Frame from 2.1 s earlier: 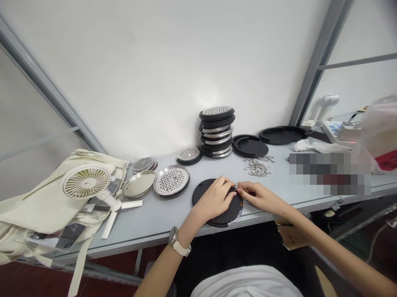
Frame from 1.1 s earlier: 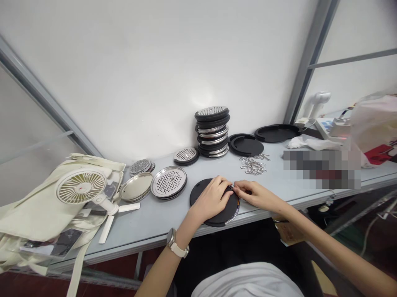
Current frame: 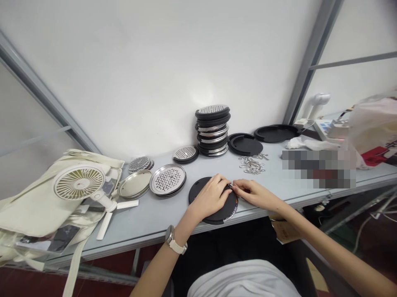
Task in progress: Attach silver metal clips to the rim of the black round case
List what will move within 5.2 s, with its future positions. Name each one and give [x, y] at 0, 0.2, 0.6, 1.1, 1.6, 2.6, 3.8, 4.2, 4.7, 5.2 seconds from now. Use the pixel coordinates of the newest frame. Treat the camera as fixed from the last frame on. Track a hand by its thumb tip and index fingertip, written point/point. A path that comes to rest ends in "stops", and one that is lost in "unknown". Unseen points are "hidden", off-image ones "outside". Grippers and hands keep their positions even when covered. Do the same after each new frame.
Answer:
right hand: [232, 187]/[243, 196] [232, 187]/[243, 196] [232, 187]/[241, 197] [232, 187]/[242, 196] [233, 188]/[243, 196] [233, 188]/[242, 197] [232, 184]/[237, 195] [233, 186]/[243, 195] [232, 186]/[235, 194] [231, 186]/[235, 196]

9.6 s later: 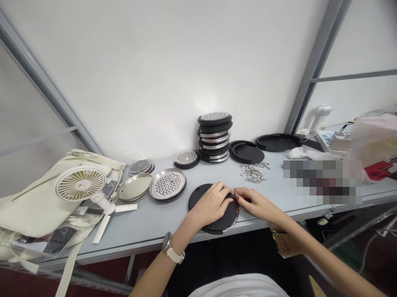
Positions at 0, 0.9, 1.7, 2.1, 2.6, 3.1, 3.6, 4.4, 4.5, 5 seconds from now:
left hand: [232, 199]/[236, 197] [232, 199]/[234, 196] [232, 200]/[233, 197] [233, 200]/[235, 199] [232, 199]/[233, 196] [231, 197]/[232, 195] [230, 196]/[231, 193] [229, 196]/[231, 191] [229, 195]/[231, 187] [229, 196]/[230, 193]

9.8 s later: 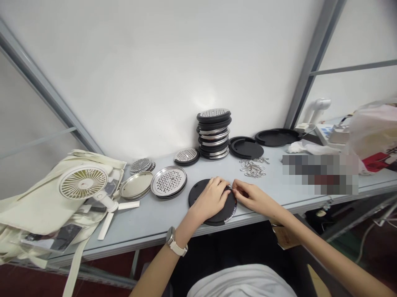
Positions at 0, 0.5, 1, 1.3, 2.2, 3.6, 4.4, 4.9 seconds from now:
right hand: [234, 192]/[237, 196] [232, 189]/[238, 195] [232, 189]/[237, 194] [233, 185]/[233, 190] [236, 181]/[236, 185] [233, 184]/[232, 186] [232, 188]/[231, 191] [232, 188]/[233, 191]

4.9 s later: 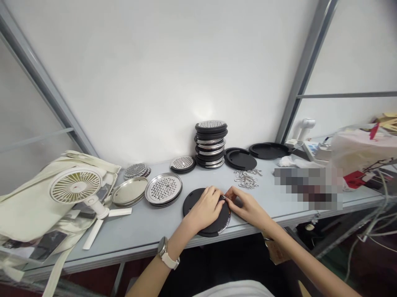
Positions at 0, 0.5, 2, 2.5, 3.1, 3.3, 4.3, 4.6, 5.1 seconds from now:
right hand: [227, 199]/[227, 201] [228, 199]/[225, 200] [227, 194]/[230, 206] [227, 196]/[232, 209] [227, 198]/[233, 211] [227, 198]/[231, 209] stops

